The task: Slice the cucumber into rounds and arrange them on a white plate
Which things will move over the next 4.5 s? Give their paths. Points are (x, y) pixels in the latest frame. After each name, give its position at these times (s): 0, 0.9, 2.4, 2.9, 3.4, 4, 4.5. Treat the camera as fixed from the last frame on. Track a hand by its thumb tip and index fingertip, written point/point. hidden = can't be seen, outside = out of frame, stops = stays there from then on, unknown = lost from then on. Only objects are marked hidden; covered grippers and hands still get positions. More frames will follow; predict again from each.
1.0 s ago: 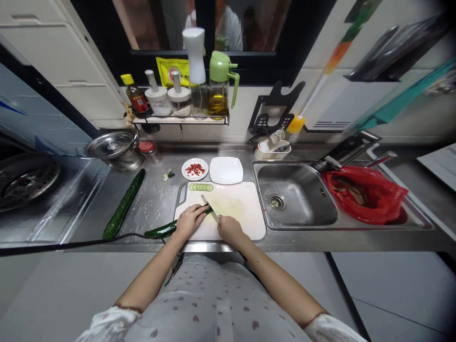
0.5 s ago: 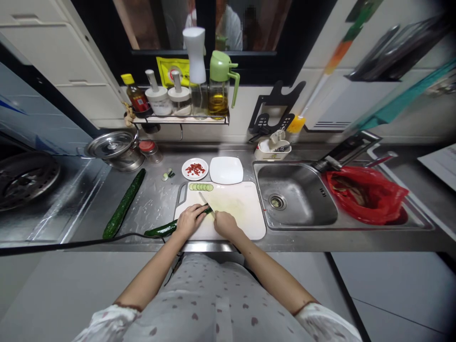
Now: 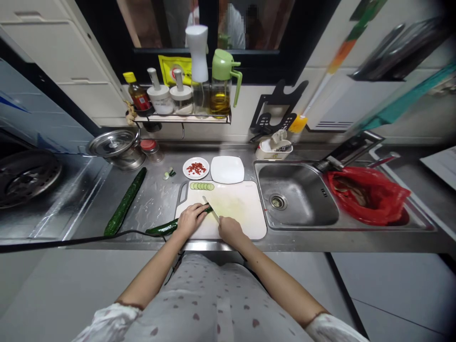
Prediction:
kitchen knife with black handle: (216, 217) (212, 211) (211, 210) (211, 209) (214, 215) (211, 209) (212, 207)
right hand: (223, 224)/(220, 223) (219, 219)/(216, 218) (218, 219)/(215, 217) (214, 213)/(212, 211) (221, 224)/(219, 222) (216, 216)/(213, 213) (215, 213)/(214, 211)

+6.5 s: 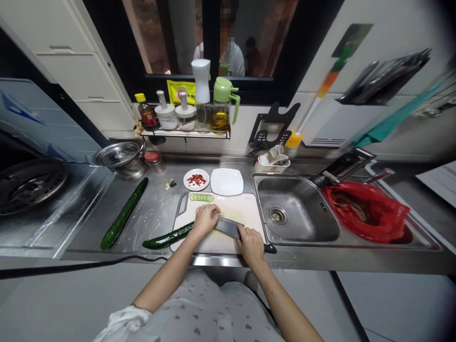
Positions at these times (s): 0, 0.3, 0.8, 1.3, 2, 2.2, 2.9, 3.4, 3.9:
kitchen knife with black handle: (235, 230) (238, 228) (238, 229) (237, 227) (237, 228) (237, 228) (226, 228) (221, 227) (215, 225)
round cucumber slice: (215, 213) (210, 199) stops
left hand: (217, 214)/(219, 213) (207, 202)/(208, 200) (208, 199)/(209, 196) (210, 200)/(210, 198) (209, 200)/(208, 194) (205, 203)/(205, 199) (201, 219)/(201, 218) (203, 221)/(206, 217) (204, 222)/(207, 218)
right hand: (239, 238)/(239, 226) (245, 238)/(244, 228) (245, 238)/(245, 228) (244, 236)/(244, 227) (245, 236)/(243, 229) (244, 235)/(242, 230) (232, 232)/(231, 230) (224, 231)/(225, 233) (220, 231)/(220, 232)

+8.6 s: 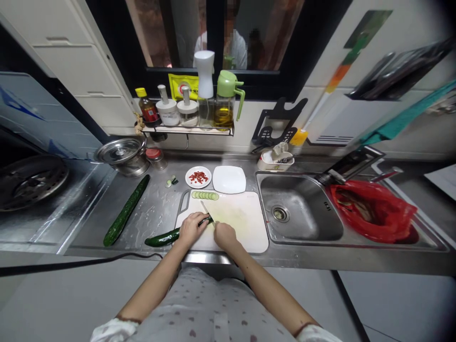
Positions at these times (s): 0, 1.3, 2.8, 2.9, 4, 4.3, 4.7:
kitchen knife with black handle: (212, 221) (213, 222) (219, 231) (221, 234) (233, 230) (237, 231) (238, 232)
round cucumber slice: hidden hidden (211, 218) (211, 218) (217, 208) (217, 200) (218, 198)
left hand: (207, 221)/(209, 216) (206, 221)/(209, 216) (207, 220)/(209, 217) (207, 220)/(208, 216) (215, 207)/(214, 206) (213, 200)/(214, 197) (213, 197)/(214, 195)
right hand: (218, 229)/(216, 228) (218, 230)/(216, 228) (225, 240)/(222, 238) (226, 239)/(224, 239) (242, 237)/(239, 227) (245, 241)/(243, 229) (247, 241)/(245, 230)

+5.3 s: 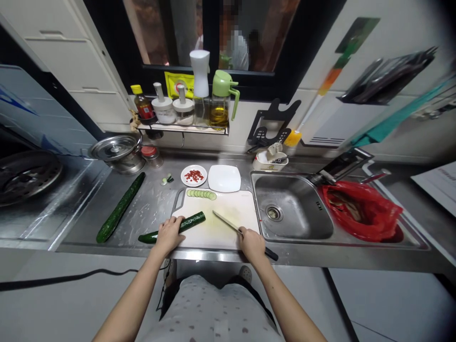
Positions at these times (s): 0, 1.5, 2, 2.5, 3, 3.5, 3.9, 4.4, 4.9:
kitchen knife with black handle: (235, 228) (236, 225) (236, 224) (236, 224) (237, 223) (237, 222) (229, 228) (224, 229) (223, 228)
cucumber with a cut end: (173, 229) (150, 214) stops
round cucumber slice: (213, 197) (213, 197) (213, 197) (213, 197) (214, 197) (208, 208) (204, 210) stops
left hand: (183, 235)/(185, 219) (161, 210)/(155, 201) (164, 209)/(154, 197) (211, 198)/(211, 192) (211, 198)/(212, 195) (204, 207)/(203, 206) (199, 208)/(200, 206) stops
right hand: (241, 232)/(241, 233) (242, 230)/(241, 232) (241, 230)/(241, 232) (241, 229)/(242, 231) (241, 229)/(242, 231) (242, 228)/(243, 229) (234, 231)/(235, 232) (229, 234)/(230, 235) (229, 233)/(229, 234)

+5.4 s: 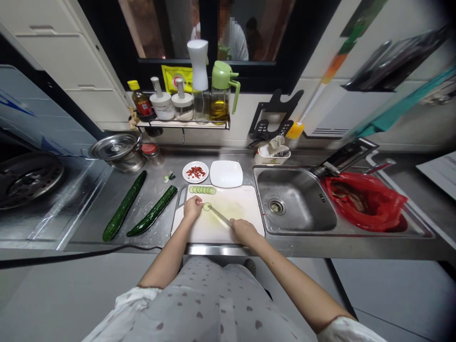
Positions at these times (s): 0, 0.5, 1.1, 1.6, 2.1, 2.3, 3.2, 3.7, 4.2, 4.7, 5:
kitchen knife with black handle: (226, 220) (223, 218) (223, 218) (225, 219) (223, 217) (223, 216) (238, 215) stops
round cucumber slice: (207, 206) (207, 206) (207, 206) (207, 206) (207, 206) (207, 206) (207, 207) (195, 198) stops
left hand: (202, 204)/(201, 202) (202, 204)/(201, 202) (202, 204)/(201, 202) (202, 204)/(201, 201) (202, 204)/(201, 202) (202, 204)/(201, 201) (204, 206)/(205, 204) (188, 198)/(190, 196) (202, 194)/(203, 190) (210, 192)/(211, 188) (209, 194)/(210, 192)
right hand: (236, 227)/(232, 226) (234, 224)/(230, 224) (232, 222)/(229, 223) (236, 226)/(232, 226) (234, 223)/(229, 223) (234, 221)/(230, 221) (243, 223)/(244, 222) stops

